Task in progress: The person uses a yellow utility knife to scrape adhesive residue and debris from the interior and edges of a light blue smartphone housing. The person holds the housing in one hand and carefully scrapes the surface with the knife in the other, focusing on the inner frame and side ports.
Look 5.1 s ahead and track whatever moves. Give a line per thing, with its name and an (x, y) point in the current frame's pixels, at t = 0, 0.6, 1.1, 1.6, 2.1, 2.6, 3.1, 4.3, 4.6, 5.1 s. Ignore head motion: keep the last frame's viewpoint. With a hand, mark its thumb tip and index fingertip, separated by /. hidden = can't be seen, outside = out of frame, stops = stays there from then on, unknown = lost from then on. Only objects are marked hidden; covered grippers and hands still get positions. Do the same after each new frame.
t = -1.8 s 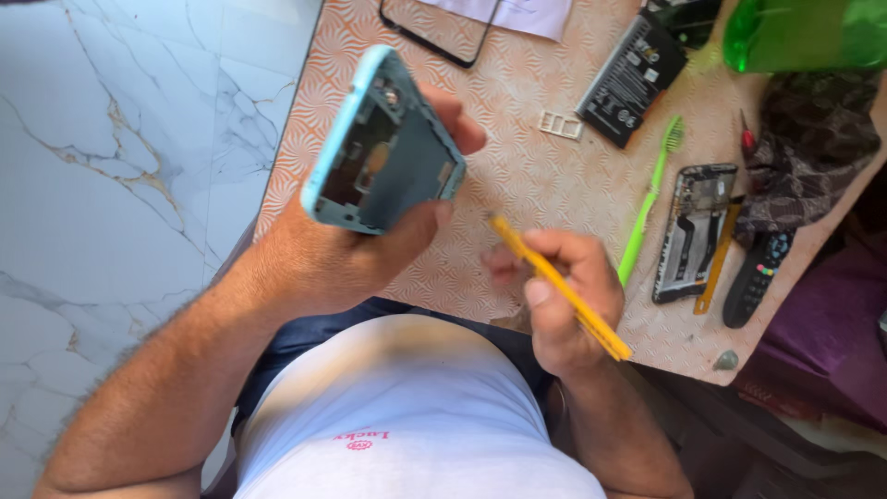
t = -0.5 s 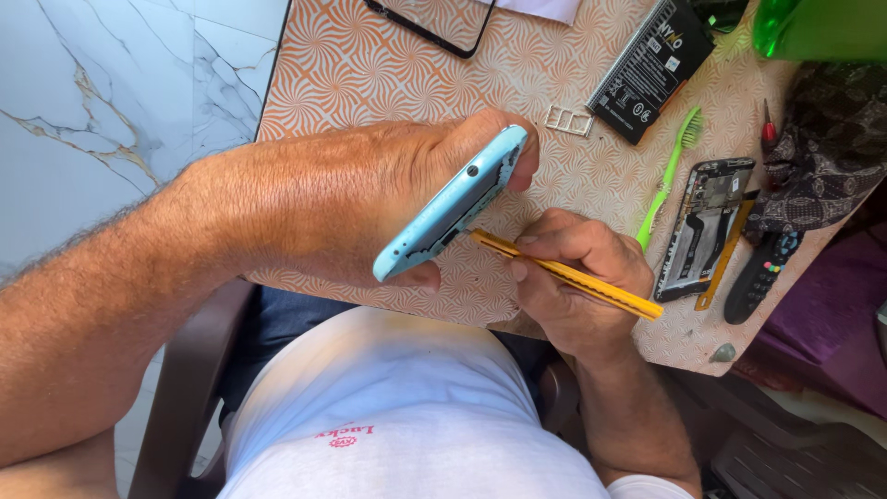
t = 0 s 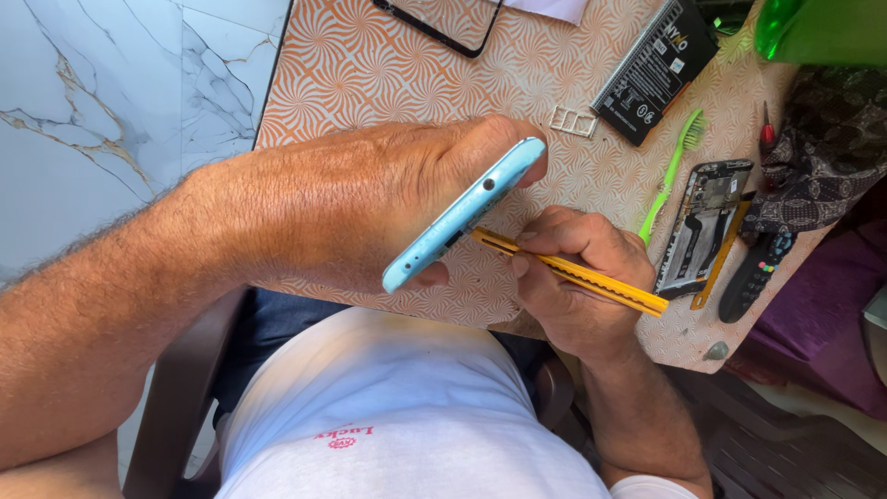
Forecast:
light blue smartphone housing: (463, 215) (473, 226) (473, 235) (480, 243) (484, 239) (487, 278) (496, 274) (483, 261) (480, 257) (487, 260)
yellow utility knife: (568, 272) (570, 273) (575, 273) (581, 272) (582, 291) (568, 331) (586, 298) (580, 285) (576, 290) (571, 307)
left hand: (427, 297)/(511, 192) (454, 296)/(537, 197) (467, 300)/(549, 204) (472, 298)/(550, 202) (471, 298)/(542, 200) (459, 290)/(530, 195) (461, 283)/(528, 196) (500, 300)/(528, 191) (494, 291)/(523, 191) (484, 312)/(528, 189)
right hand: (518, 250)/(536, 247) (517, 252)/(531, 246) (528, 251)/(535, 247) (533, 250)/(542, 249) (542, 268)/(553, 262) (502, 272)/(533, 269) (516, 253)/(531, 246) (522, 261)/(535, 251) (514, 261)/(532, 252) (503, 264)/(530, 259)

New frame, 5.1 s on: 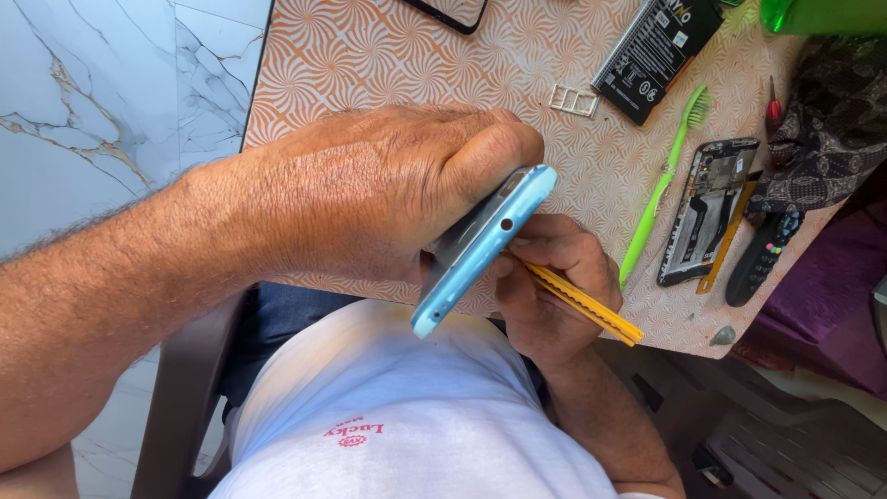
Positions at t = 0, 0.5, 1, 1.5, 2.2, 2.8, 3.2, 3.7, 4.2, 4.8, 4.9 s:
light blue smartphone housing: (481, 249) (470, 239) (474, 242) (470, 260) (463, 258) (461, 264) (463, 272) (471, 265) (478, 268) (464, 264) (464, 266)
yellow utility knife: (571, 295) (562, 294) (528, 337) (516, 389) (510, 393) (547, 322) (560, 304) (571, 297) (546, 374) (527, 388) (524, 391)
left hand: (480, 303)/(522, 174) (476, 297)/(515, 172) (454, 294)/(514, 173) (442, 284)/(517, 178) (466, 273)/(513, 174) (464, 263)/(513, 178) (445, 280)/(515, 181) (461, 284)/(518, 180) (445, 281)/(511, 180) (439, 277)/(508, 175) (435, 279)/(508, 178)
right hand: (500, 253)/(528, 248) (506, 265)/(527, 257) (476, 284)/(482, 278) (456, 307)/(462, 305) (459, 303)/(463, 266) (498, 294)/(510, 278) (493, 280)/(514, 264) (490, 269)/(517, 258) (451, 302)/(469, 286) (461, 299)/(472, 297) (460, 298)/(478, 306)

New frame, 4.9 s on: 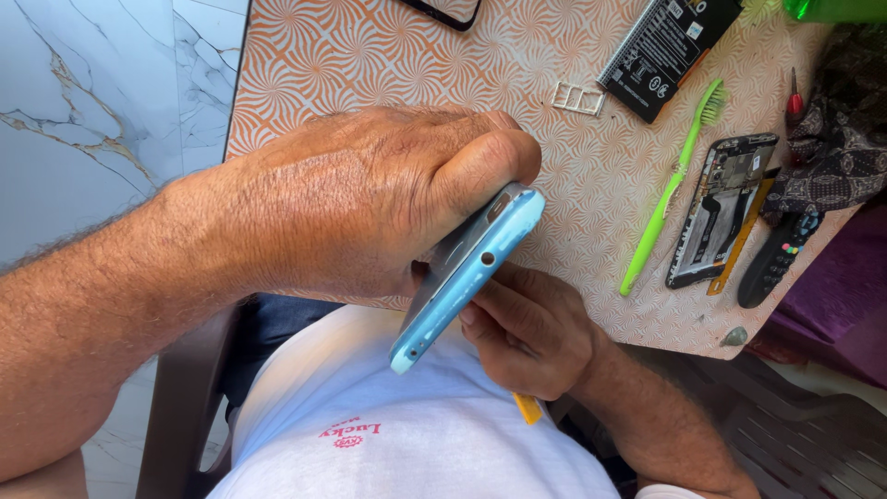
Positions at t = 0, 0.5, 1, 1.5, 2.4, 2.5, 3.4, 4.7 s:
light blue smartphone housing: (463, 276) (457, 291) (466, 297) (468, 293) (467, 289) (467, 286) (470, 285) (457, 288)
yellow utility knife: (525, 403) (531, 385) (578, 318) (557, 388) (572, 328) (569, 330) (574, 316) (567, 317)
left hand: (433, 288)/(509, 185) (427, 288)/(505, 195) (456, 283)/(513, 194) (430, 281)/(512, 197) (436, 285)/(513, 194) (435, 284)/(513, 195) (448, 283)/(508, 196) (440, 286)/(506, 193)
right hand: (461, 304)/(480, 314) (483, 289)/(501, 299) (481, 293)/(522, 274) (450, 319)/(477, 298) (490, 304)/(511, 280) (489, 299)/(515, 276) (486, 288)/(527, 270) (487, 283)/(521, 268)

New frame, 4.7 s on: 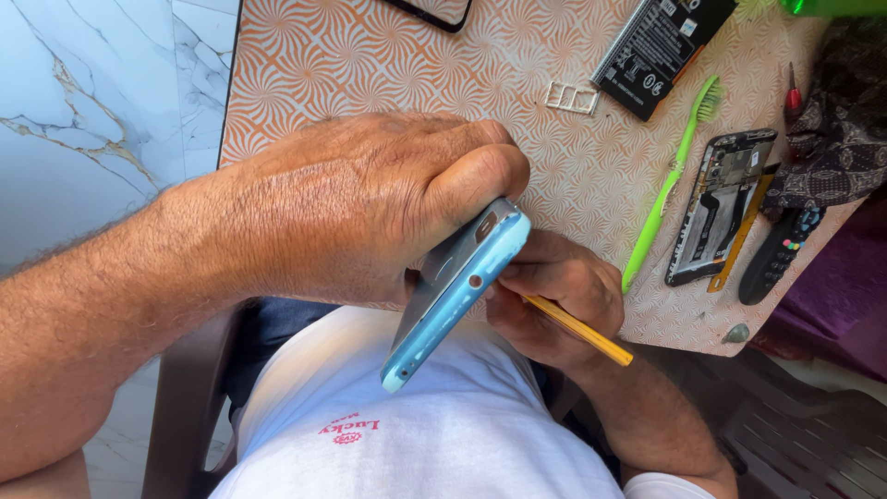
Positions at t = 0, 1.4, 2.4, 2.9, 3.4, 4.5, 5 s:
light blue smartphone housing: (452, 292) (449, 292) (447, 284) (444, 278) (453, 284) (444, 276) (441, 276)
yellow utility knife: (564, 319) (563, 319) (549, 319) (550, 312) (543, 327) (557, 299) (549, 310)
left hand: (436, 290)/(499, 197) (442, 295)/(500, 201) (452, 291)/(497, 200) (450, 287)/(494, 192) (446, 292)/(500, 200) (458, 286)/(497, 197) (457, 284)/(494, 199)
right hand: (484, 286)/(517, 270) (483, 275)/(517, 266) (476, 277)/(516, 277) (478, 270)/(517, 272) (476, 302)/(504, 289) (488, 259)/(525, 253) (480, 271)/(517, 272)

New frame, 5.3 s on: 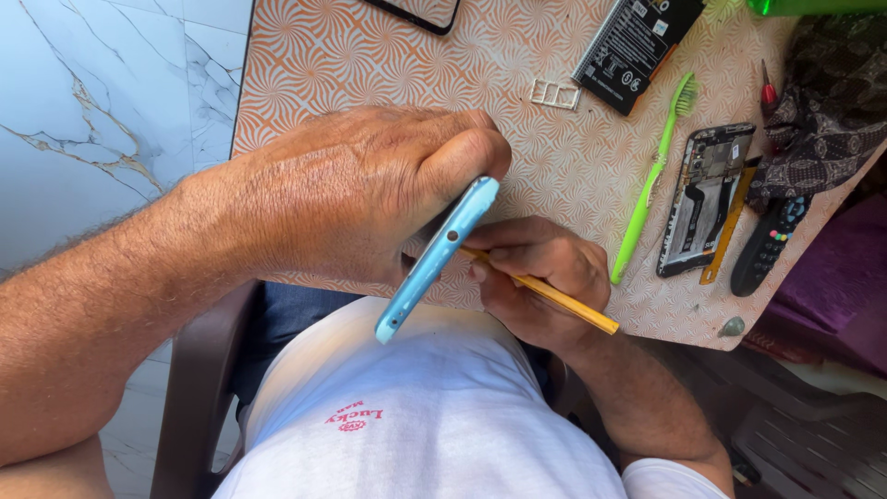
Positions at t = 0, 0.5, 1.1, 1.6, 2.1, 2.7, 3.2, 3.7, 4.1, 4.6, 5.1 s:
light blue smartphone housing: (437, 259) (435, 261) (433, 259) (430, 258) (428, 256) (429, 245) (420, 244) (437, 238) (432, 221) (433, 231) (427, 225)
yellow utility knife: (541, 288) (544, 288) (541, 287) (536, 290) (533, 290) (562, 280) (538, 180) (538, 180) (538, 180) (538, 180) (538, 216)
left hand: (455, 273)/(486, 181) (457, 274)/(483, 181) (454, 273)/(479, 180) (444, 264)/(478, 177) (430, 270)/(480, 174) (423, 278)/(478, 171) (433, 303)/(493, 165) (437, 305)/(491, 167) (432, 306)/(488, 169) (439, 293)/(500, 161) (434, 285)/(499, 160)
right hand: (476, 265)/(507, 258) (480, 256)/(515, 257) (478, 254)/(513, 255) (477, 263)/(508, 261) (478, 263)/(505, 262) (510, 252)/(544, 244) (498, 262)/(515, 242) (469, 262)/(450, 223) (504, 242)/(522, 236) (491, 360)/(467, 342) (522, 242)/(541, 193)

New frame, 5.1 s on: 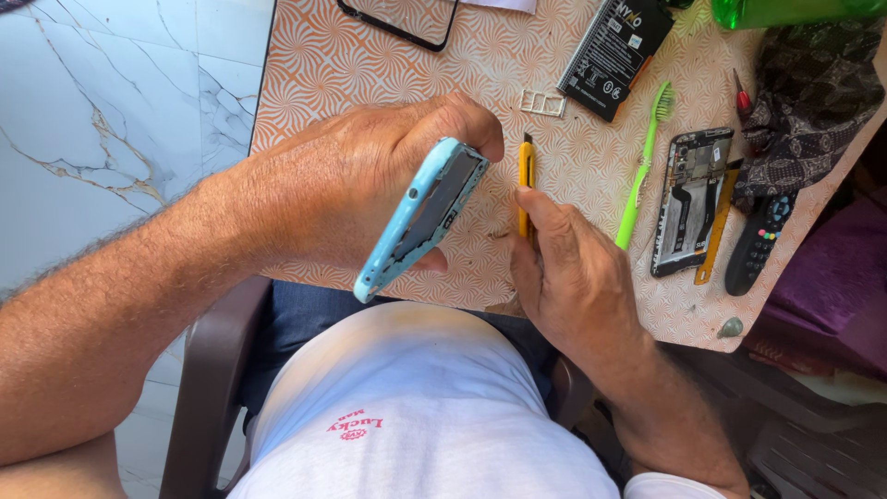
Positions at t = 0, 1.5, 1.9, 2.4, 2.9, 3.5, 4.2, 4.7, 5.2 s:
light blue smartphone housing: (421, 218) (416, 196) (419, 198) (422, 217) (435, 232) (443, 231) (436, 225) stops
yellow utility knife: (525, 208) (573, 277) (533, 277) (532, 265) (520, 277) (525, 273) (526, 274) (533, 266) (524, 273)
left hand: (430, 277)/(484, 153) (420, 270)/(470, 156) (419, 268)/(475, 150) (420, 257)/(469, 150) (439, 242)/(471, 150) (446, 245)/(474, 148) (439, 243)/(472, 149) (441, 249)/(470, 151) (438, 242)/(473, 150)
right hand: (515, 238)/(528, 189) (548, 290)/(561, 266) (500, 268)/(510, 248) (492, 254)/(518, 244) (477, 263)/(502, 254) (481, 258)/(508, 250) (473, 250)/(483, 233) (470, 245)/(495, 230) (472, 248)/(487, 238)

